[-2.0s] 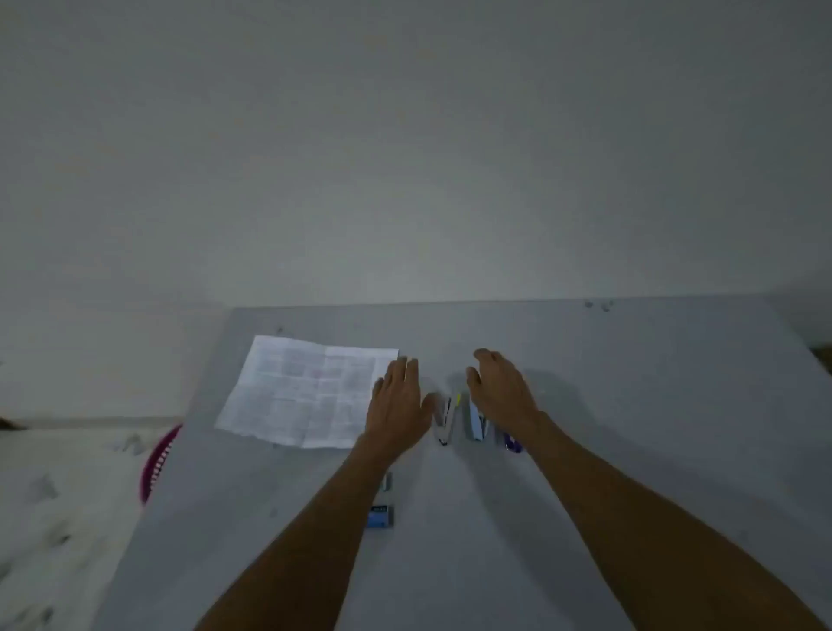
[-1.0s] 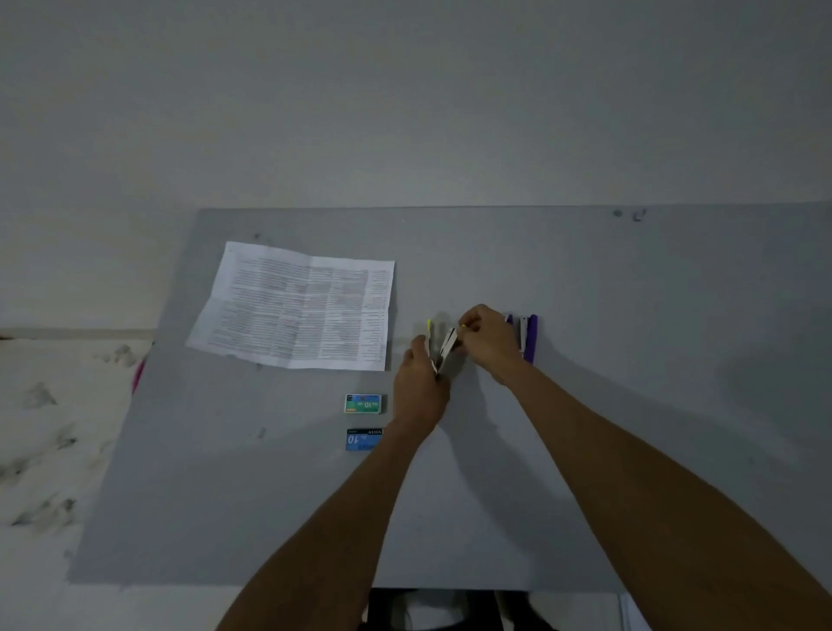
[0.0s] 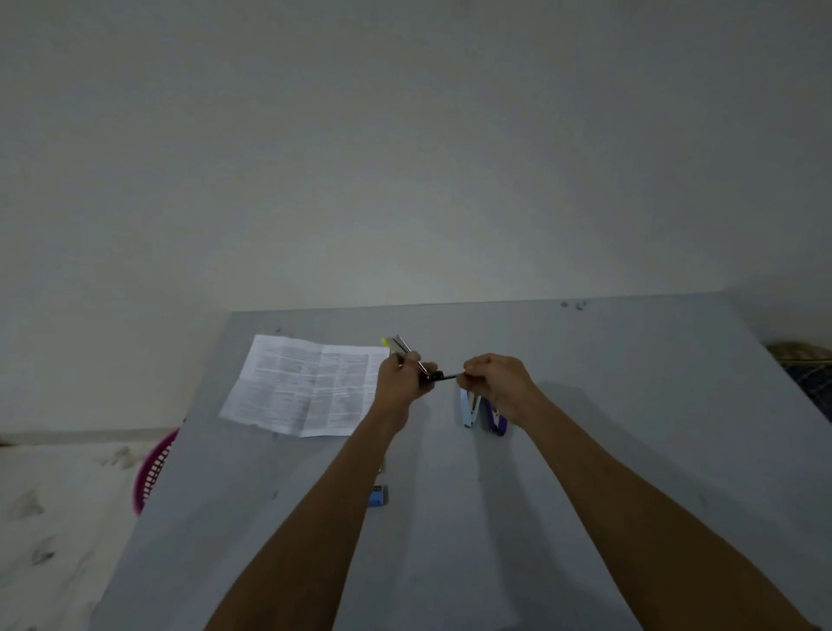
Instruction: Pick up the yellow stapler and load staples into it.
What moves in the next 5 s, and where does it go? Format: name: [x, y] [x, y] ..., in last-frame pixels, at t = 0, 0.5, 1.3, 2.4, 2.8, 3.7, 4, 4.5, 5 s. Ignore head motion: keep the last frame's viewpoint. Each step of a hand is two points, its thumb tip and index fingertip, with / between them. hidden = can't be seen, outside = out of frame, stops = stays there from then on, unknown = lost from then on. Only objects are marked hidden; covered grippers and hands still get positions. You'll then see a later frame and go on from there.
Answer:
yellow stapler: [421, 368] [433, 377] [441, 374] [437, 386] [439, 386] [431, 386] [429, 382] [440, 358] [434, 366]
left hand: [416, 356]/[423, 361] [434, 361]/[438, 370] [447, 362]/[441, 369] [435, 370]/[450, 393] [440, 372]/[454, 388] [430, 383]/[439, 388] [430, 380]/[439, 384] [434, 351]/[443, 368] [428, 358]/[445, 368]
right hand: [468, 372]/[465, 369] [445, 337]/[436, 328] [451, 339]/[452, 341] [470, 350]/[462, 344] [471, 342]/[461, 334] [447, 371]/[445, 367] [438, 386]/[435, 384] [495, 350]/[472, 354] [475, 323]/[458, 321]

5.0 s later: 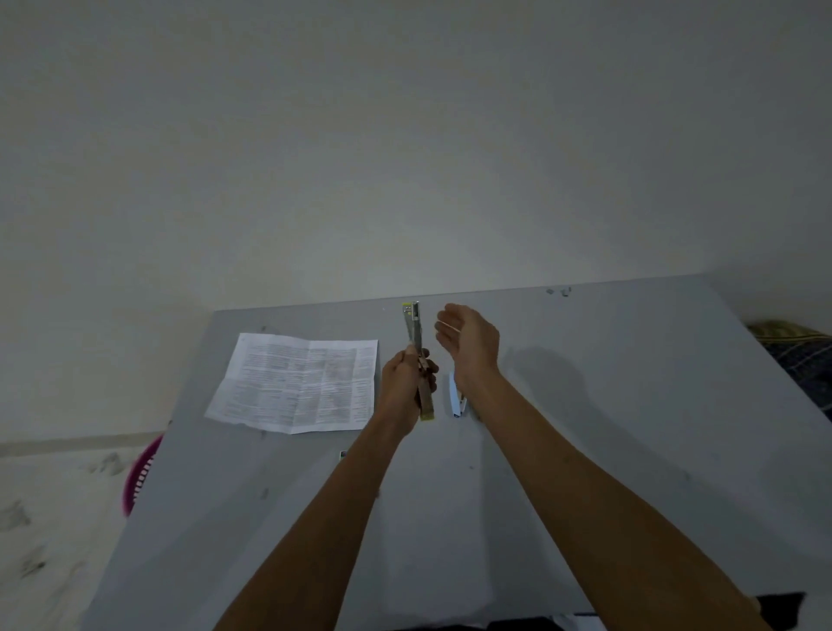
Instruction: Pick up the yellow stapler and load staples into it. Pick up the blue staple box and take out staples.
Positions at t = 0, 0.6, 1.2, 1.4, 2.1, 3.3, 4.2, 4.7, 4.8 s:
yellow stapler: [420, 358] [419, 358] [429, 343] [464, 341] [436, 428] [441, 456] [427, 475] stops
blue staple box: [366, 490] [366, 490] [366, 490] [366, 490] [366, 490] [366, 490] [365, 490] [389, 438] [400, 426]
left hand: [414, 350]/[431, 359] [414, 347]/[431, 359] [419, 348]/[425, 365] [433, 356]/[441, 355] [432, 422]/[439, 442] [437, 471]/[435, 461] [367, 496]/[364, 470] [391, 446]/[395, 424] [402, 434]/[404, 411]
right hand: [460, 313]/[443, 312] [447, 342]/[430, 322] [464, 328]/[452, 324] [489, 345]/[450, 337] [508, 450]/[503, 441] [457, 425]/[457, 430] [444, 394]/[445, 409] [421, 422]/[415, 422] [420, 416]/[416, 413]

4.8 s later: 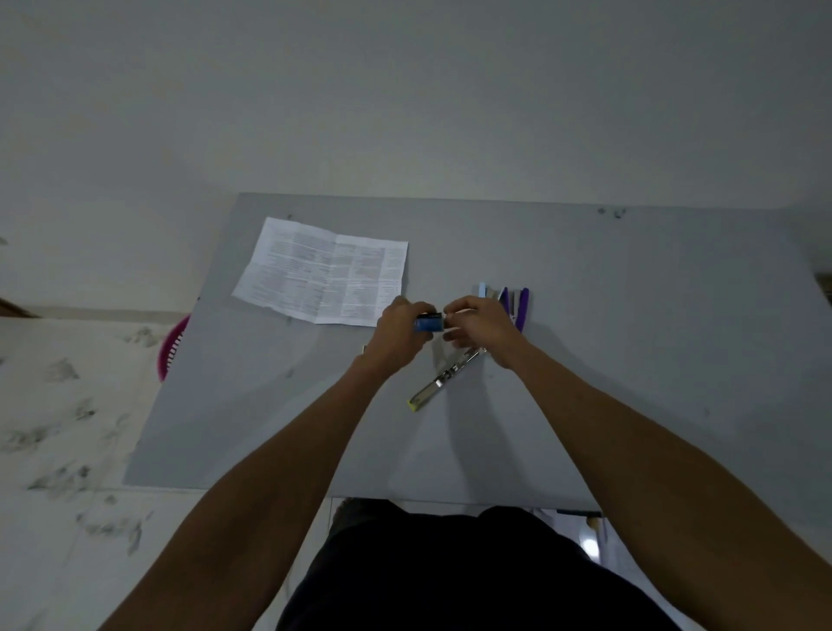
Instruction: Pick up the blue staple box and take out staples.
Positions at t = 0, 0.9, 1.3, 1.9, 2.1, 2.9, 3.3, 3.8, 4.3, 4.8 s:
blue staple box: [430, 323] [456, 292] [454, 293] [449, 291] [449, 290] [444, 288] [439, 289] [431, 301] [390, 372] [391, 375]
left hand: [427, 334]/[432, 313] [451, 293]/[437, 295] [445, 296]/[441, 299] [441, 294]/[440, 299] [441, 293]/[442, 299] [436, 291]/[434, 295] [432, 289]/[421, 293] [424, 300]/[416, 291] [386, 374]/[378, 371] [377, 367]/[362, 371]
right hand: [448, 319]/[445, 316] [474, 301]/[472, 292] [472, 300]/[480, 291] [478, 292]/[471, 290] [474, 294]/[466, 286] [489, 291]/[492, 282] [466, 285]/[469, 286] [449, 297]/[446, 297] [468, 328]/[465, 321] [478, 322]/[474, 323]

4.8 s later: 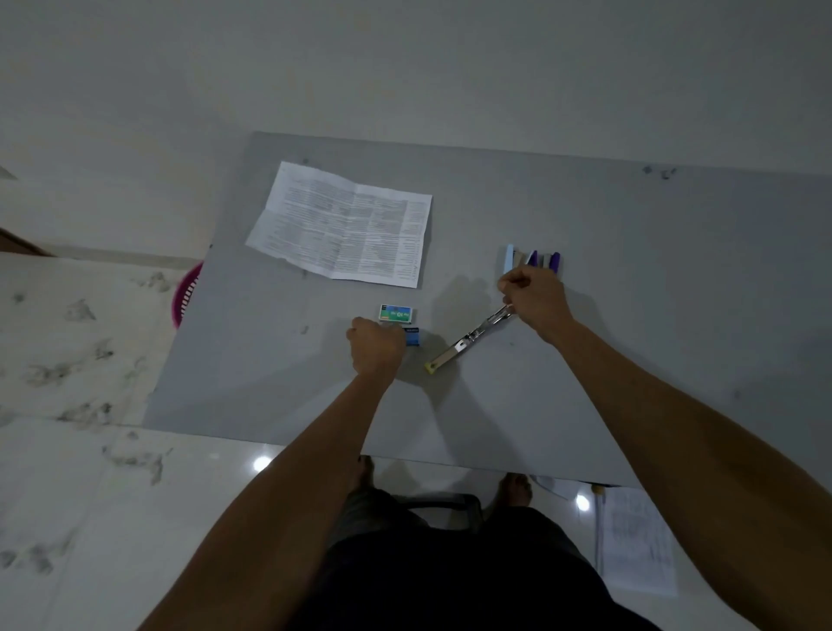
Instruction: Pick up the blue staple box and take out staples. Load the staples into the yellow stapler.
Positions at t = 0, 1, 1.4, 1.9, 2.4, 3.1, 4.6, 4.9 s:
yellow stapler: [467, 341] [493, 311] [493, 293] [498, 289] [499, 290] [497, 286] [507, 280] [497, 297]
left hand: [394, 328]/[379, 331] [490, 313]/[486, 313] [496, 296]/[492, 290] [502, 290]/[496, 284] [505, 289]/[500, 285] [499, 285]/[495, 281] [502, 280]/[496, 276] [503, 267]/[510, 278]
right hand: [505, 287]/[500, 288] [512, 292]/[511, 289] [521, 282]/[518, 279] [522, 286]/[515, 284] [521, 287]/[514, 282] [526, 290]/[516, 280] [544, 271]/[539, 268] [538, 257]/[541, 252]

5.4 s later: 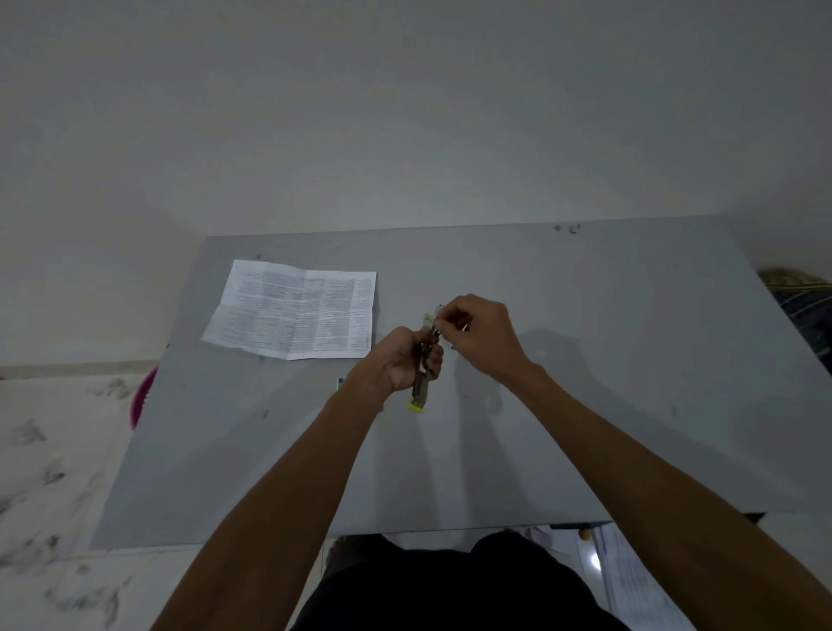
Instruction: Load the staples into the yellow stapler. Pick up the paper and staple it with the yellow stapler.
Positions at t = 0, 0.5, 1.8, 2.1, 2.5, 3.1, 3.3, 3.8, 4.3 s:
yellow stapler: [425, 358] [431, 351] [420, 332] [432, 328] [434, 330] [419, 325] [394, 326] [381, 306] [410, 261]
printed paper sheet: [296, 311] [296, 311] [296, 311] [296, 311] [296, 311] [296, 311] [296, 311] [297, 308] [344, 266]
left hand: [429, 334]/[437, 343] [429, 330]/[441, 338] [419, 334]/[430, 325] [429, 331]/[441, 341] [425, 336]/[427, 345] [375, 346]/[375, 349] [319, 348]/[321, 352] [265, 341]/[257, 342] [296, 281]/[294, 267]
right hand: [443, 322]/[444, 323] [445, 325]/[441, 320] [419, 330]/[414, 316] [433, 312]/[426, 318] [435, 320]/[423, 325] [410, 319]/[410, 319] [379, 333]/[392, 316] [365, 316]/[367, 318] [386, 264]/[382, 265]

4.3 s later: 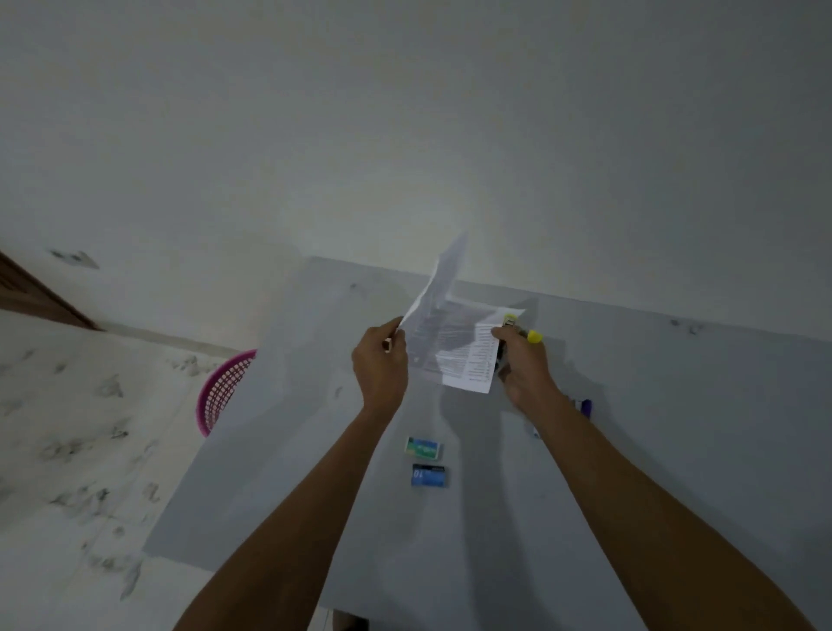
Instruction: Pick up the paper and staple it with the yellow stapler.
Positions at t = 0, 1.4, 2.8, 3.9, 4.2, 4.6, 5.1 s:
yellow stapler: [517, 338] [608, 343] [557, 398] [555, 411] [553, 411] [556, 413] [574, 388]
printed paper sheet: [449, 329] [517, 304] [561, 317] [561, 321] [563, 320] [566, 322] [527, 315]
left hand: [397, 334]/[398, 318] [518, 316]/[504, 302] [543, 339]/[538, 326] [542, 344]/[535, 330] [543, 345]/[535, 329] [546, 346]/[539, 332] [518, 334]/[516, 323]
right hand: [490, 334]/[486, 335] [578, 312]/[584, 319] [556, 361]/[536, 376] [551, 375]/[531, 388] [547, 373]/[533, 384] [547, 376]/[536, 387] [539, 368]/[546, 368]

